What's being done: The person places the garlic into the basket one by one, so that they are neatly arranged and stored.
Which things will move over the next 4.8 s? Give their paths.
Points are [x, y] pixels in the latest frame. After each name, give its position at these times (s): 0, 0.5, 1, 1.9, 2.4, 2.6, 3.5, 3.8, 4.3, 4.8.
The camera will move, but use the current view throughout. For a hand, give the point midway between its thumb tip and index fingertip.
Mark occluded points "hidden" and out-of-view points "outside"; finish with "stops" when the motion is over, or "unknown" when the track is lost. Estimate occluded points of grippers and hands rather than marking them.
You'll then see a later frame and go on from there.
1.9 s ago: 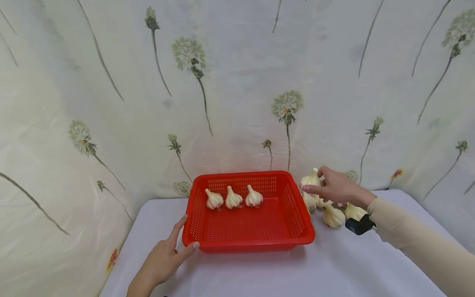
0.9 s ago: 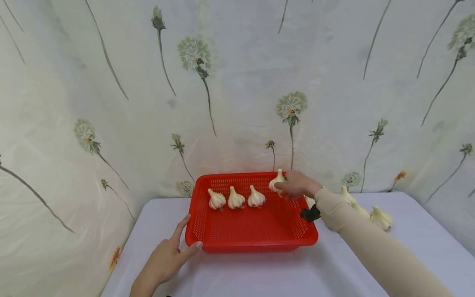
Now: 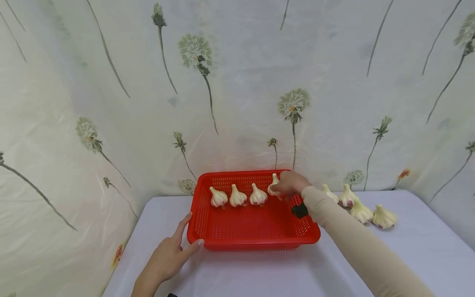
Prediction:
right hand: [282, 190] [284, 190] [283, 191] [281, 194] [281, 193] [281, 193] [295, 182] [310, 180] [320, 201] [317, 209]

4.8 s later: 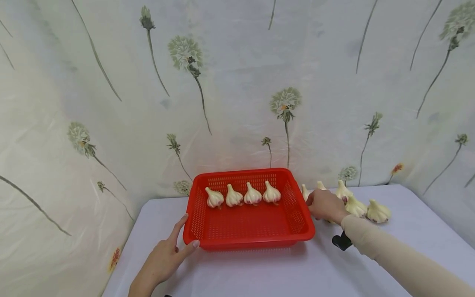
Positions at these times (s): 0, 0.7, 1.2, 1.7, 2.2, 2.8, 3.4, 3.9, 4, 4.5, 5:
white garlic bulb: hidden hidden hidden [316, 209] [319, 208] [311, 184] [274, 180] [246, 186] [241, 187] [224, 201] [216, 207]
right hand: [312, 206] [309, 209] [311, 215] [318, 214] [323, 208] [314, 184] [281, 177] [253, 183] [248, 185] [233, 198] [225, 204]

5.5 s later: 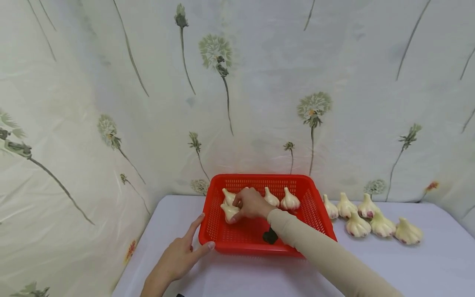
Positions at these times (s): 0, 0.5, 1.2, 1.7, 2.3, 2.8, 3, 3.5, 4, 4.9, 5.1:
right hand: [240, 212] [239, 214] [239, 214] [240, 210] [275, 186] [322, 190] [338, 202] [357, 220] [359, 225] [361, 232] [360, 232]

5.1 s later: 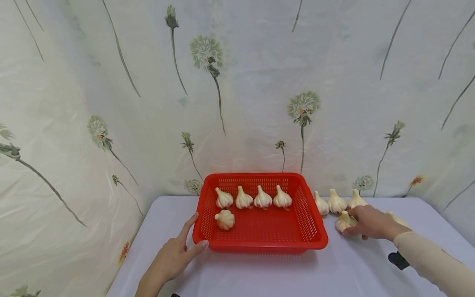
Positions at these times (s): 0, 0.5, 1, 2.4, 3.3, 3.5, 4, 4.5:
white garlic bulb: [346, 222] [350, 215] [335, 192] [254, 203] [248, 215] stops
right hand: [350, 226] [351, 218] [338, 193] [260, 203] [254, 211] [255, 213] stops

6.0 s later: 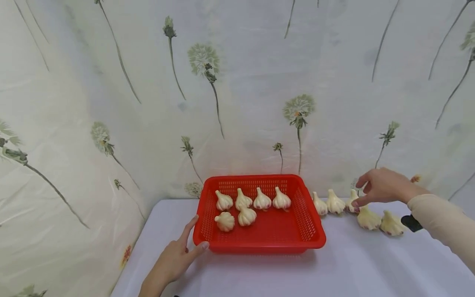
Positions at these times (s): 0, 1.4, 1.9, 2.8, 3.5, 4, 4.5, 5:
white garlic bulb: [368, 219] [367, 219] [365, 219] [364, 214] [340, 194] [308, 191] [280, 196] [269, 200]
right hand: [359, 197] [372, 219] [371, 221] [368, 216] [346, 201] [314, 195] [287, 199] [278, 204]

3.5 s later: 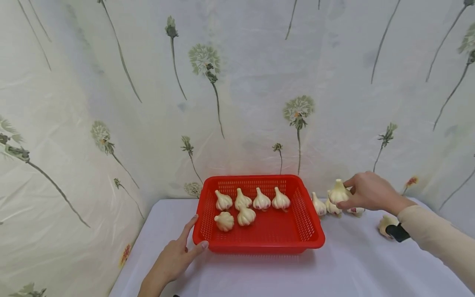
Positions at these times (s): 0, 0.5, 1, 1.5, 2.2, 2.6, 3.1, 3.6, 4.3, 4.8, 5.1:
white garlic bulb: [339, 194] [308, 191] [280, 196] [269, 200] [266, 215] stops
right hand: [345, 201] [313, 195] [287, 199] [278, 204] [274, 215] [273, 213] [276, 216] [276, 213] [289, 201] [349, 199] [385, 204]

